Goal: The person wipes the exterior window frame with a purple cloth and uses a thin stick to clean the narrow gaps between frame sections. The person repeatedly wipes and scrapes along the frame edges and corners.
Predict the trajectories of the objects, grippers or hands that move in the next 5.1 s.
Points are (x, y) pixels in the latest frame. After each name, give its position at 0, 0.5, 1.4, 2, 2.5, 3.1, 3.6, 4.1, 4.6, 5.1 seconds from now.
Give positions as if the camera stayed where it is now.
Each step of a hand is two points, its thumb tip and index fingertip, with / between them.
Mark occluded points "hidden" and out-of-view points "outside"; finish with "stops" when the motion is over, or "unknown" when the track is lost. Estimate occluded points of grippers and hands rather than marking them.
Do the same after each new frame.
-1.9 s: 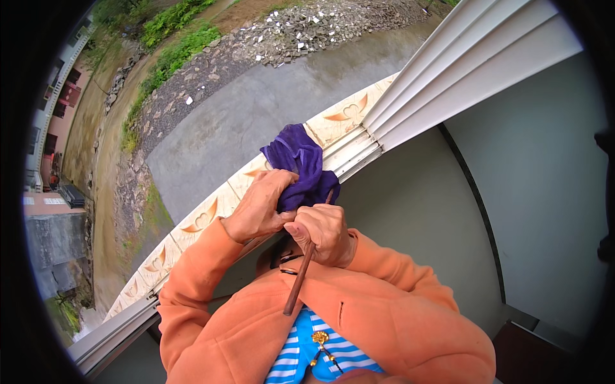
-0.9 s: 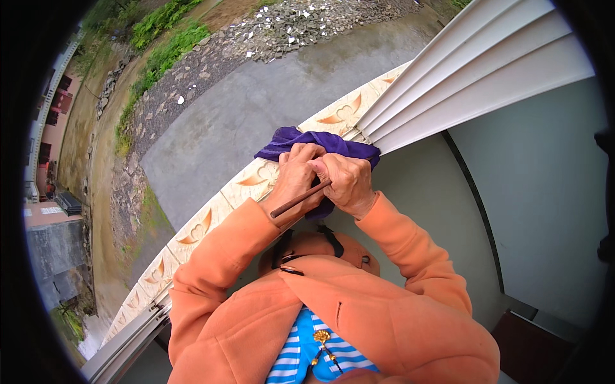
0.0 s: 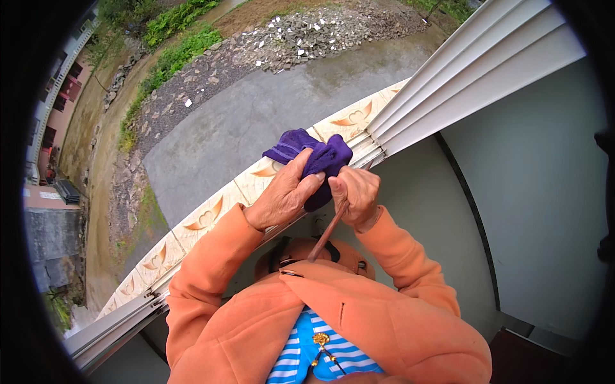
purple cloth: (322, 161) (344, 142) (330, 145) (189, 245) (326, 191) (314, 185) (316, 173) (319, 172) (311, 176) (193, 258)
thin brown stick: (340, 213) (390, 232) (371, 146) (246, 216) (469, 239) (422, 198) (338, 197) (375, 154) (337, 161) (229, 255)
left hand: (318, 176)/(323, 158) (348, 158)/(349, 145) (299, 144)/(296, 136) (187, 229)/(184, 225) (345, 155)/(350, 93) (337, 245)/(363, 229) (333, 238)/(349, 208) (309, 221)/(314, 194) (302, 204)/(316, 185) (170, 284)/(167, 261)
right hand: (326, 176)/(345, 189) (380, 208)/(382, 218) (346, 127)/(347, 142) (216, 210)/(232, 242) (496, 216)/(463, 234) (424, 167)/(400, 194) (331, 168)/(347, 180) (368, 132)/(365, 152) (327, 144)/(331, 156) (193, 259)/(207, 268)

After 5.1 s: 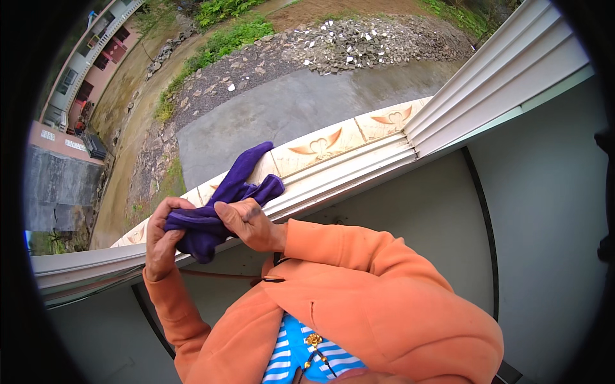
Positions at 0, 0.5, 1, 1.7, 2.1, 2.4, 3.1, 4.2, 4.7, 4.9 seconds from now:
purple cloth: (213, 209) (344, 166) (324, 175) (347, 167) (354, 165) (350, 162) (309, 167) (171, 163) (305, 178) (304, 176)
thin brown stick: (250, 215) (378, 149) (354, 156) (355, 140) (364, 160) (357, 172) (303, 228) (407, 149) (407, 170) (393, 172)
left hand: (183, 227)/(187, 207) (346, 184)/(351, 148) (301, 197)/(310, 167) (343, 165)/(356, 135) (360, 164)/(367, 151) (355, 168)/(368, 151) (306, 201)/(308, 184) (69, 116)/(125, 91) (266, 163)/(274, 170) (265, 159)/(280, 160)
right hand: (214, 209)/(224, 225) (371, 123)/(376, 137) (350, 135)/(353, 144) (354, 118)/(353, 130) (367, 130)/(368, 141) (360, 147)/(359, 150) (279, 202)/(296, 210) (445, 143)/(402, 146) (420, 153)/(397, 171) (386, 156)/(381, 170)

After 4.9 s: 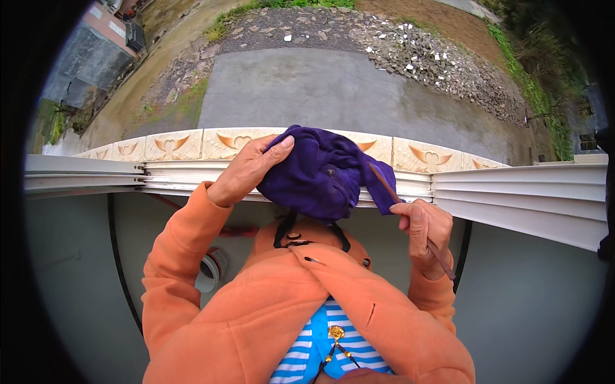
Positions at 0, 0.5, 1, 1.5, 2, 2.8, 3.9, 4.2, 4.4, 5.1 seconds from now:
purple cloth: (322, 175) (341, 176) (391, 219) (356, 190) (329, 181) (168, 173) (220, 196) (183, 185) (191, 187) (186, 189)
thin brown stick: (411, 221) (425, 252) (474, 288) (456, 228) (413, 183) (205, 121) (236, 189) (173, 219) (206, 216) (193, 156)
left hand: (290, 139)/(305, 145) (350, 206)/(365, 197) (356, 264)/(366, 279) (333, 211)/(328, 179) (313, 207)/(314, 183) (146, 178)/(142, 166) (210, 220)/(195, 195) (158, 215)/(151, 190) (179, 226)/(176, 197) (177, 214)/(171, 193)
right hand: (415, 204)/(400, 211) (435, 236)/(414, 241) (502, 279)/(474, 254) (468, 202)/(436, 213) (422, 160)/(398, 176) (194, 102)/(183, 132) (214, 184)/(221, 192) (151, 212)/(161, 208) (185, 219)/(198, 211) (167, 158)/(191, 173)

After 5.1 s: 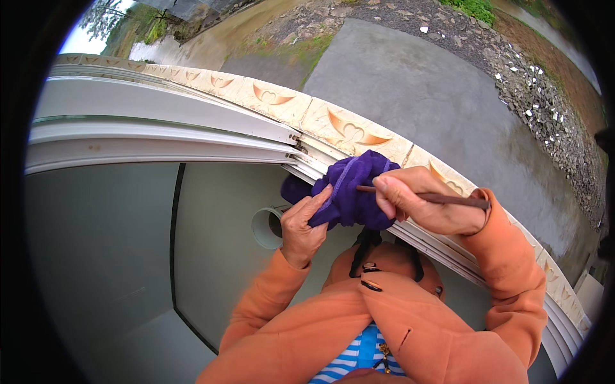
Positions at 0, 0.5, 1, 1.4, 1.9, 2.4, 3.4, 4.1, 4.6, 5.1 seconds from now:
purple cloth: (348, 190) (347, 188) (328, 173) (320, 171) (324, 176) (500, 267) (510, 310) (505, 309) (498, 302) (481, 294)
thin brown stick: (421, 197) (411, 222) (332, 225) (343, 201) (343, 237) (526, 301) (538, 347) (571, 269) (570, 274) (547, 286)
left hand: (321, 211)/(327, 187) (322, 219)/(322, 199) (296, 195)/(286, 168) (292, 190)/(286, 168) (283, 190)/(280, 170) (422, 292)/(440, 272) (463, 333)/(498, 329) (468, 341)/(500, 331) (457, 338)/(491, 336) (453, 339)/(486, 338)
right hand: (382, 177)/(402, 210) (383, 203)/(390, 227) (298, 205)/(316, 207) (302, 179)/(321, 194) (313, 206)/(317, 220) (543, 308)/(520, 329) (552, 317)/(533, 327) (570, 249)/(562, 274) (573, 254)/(562, 276) (556, 266)/(545, 285)

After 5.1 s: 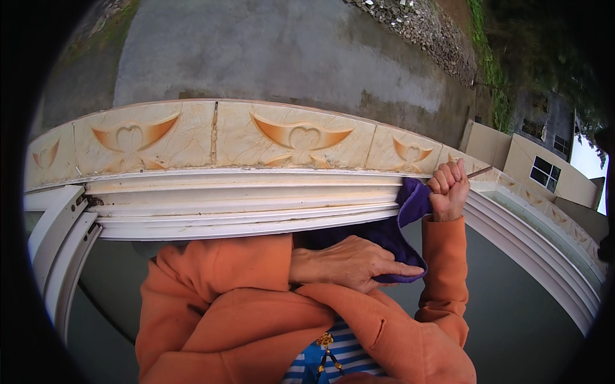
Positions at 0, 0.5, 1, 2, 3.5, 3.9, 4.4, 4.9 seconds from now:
purple cloth: (394, 228) (336, 218) (211, 219) (227, 260) (433, 212) (434, 211) (432, 206) (434, 202)
thin brown stick: (461, 180) (414, 176) (296, 140) (391, 142) (478, 259) (490, 228) (496, 205) (496, 206)
left hand: (390, 285)/(425, 272) (353, 291)/(391, 275) (257, 282)/(281, 252) (330, 285)/(379, 269) (384, 273)/(378, 264) (387, 271)/(381, 264) (395, 274)/(380, 261) (403, 275)/(381, 258)
right hand: (463, 157)/(458, 179) (421, 139)/(406, 175) (286, 81)/(262, 149) (421, 104)/(381, 128) (485, 230)/(466, 227) (479, 191)/(463, 210) (484, 177)/(469, 201) (474, 183)/(466, 207)

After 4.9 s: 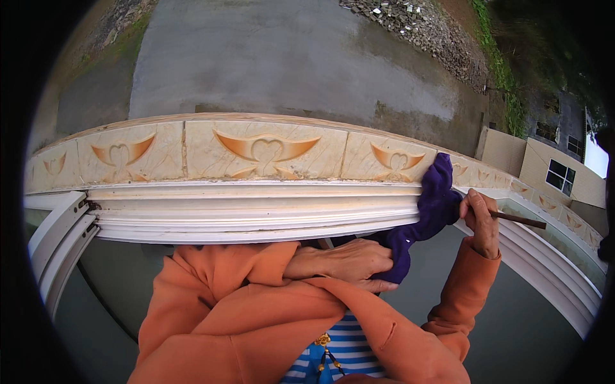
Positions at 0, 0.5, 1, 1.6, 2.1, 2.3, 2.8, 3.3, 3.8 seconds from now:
purple cloth: (428, 213) (324, 213) (130, 221) (307, 280) (232, 257) (234, 246) (228, 223) (144, 219) (138, 233)
thin brown stick: (500, 215) (436, 203) (192, 147) (490, 96) (448, 169) (393, 227) (337, 190) (165, 164) (127, 181)
left hand: (390, 292)/(369, 273) (324, 238)/(333, 215) (124, 229)/(115, 214) outside/(174, 307) (183, 361)/(175, 335) (193, 373)/(186, 359) (217, 323)/(219, 307) (185, 282)/(182, 267) (160, 279)/(156, 256)
right hand: (474, 190)/(466, 217) (405, 169)/(392, 201) (125, 160)/(149, 199) (470, 50)/(470, 107) (405, 132)/(414, 194) (350, 235)/(355, 242) (273, 210)/(295, 222) (112, 204)/(152, 215) (93, 217)/(122, 218)

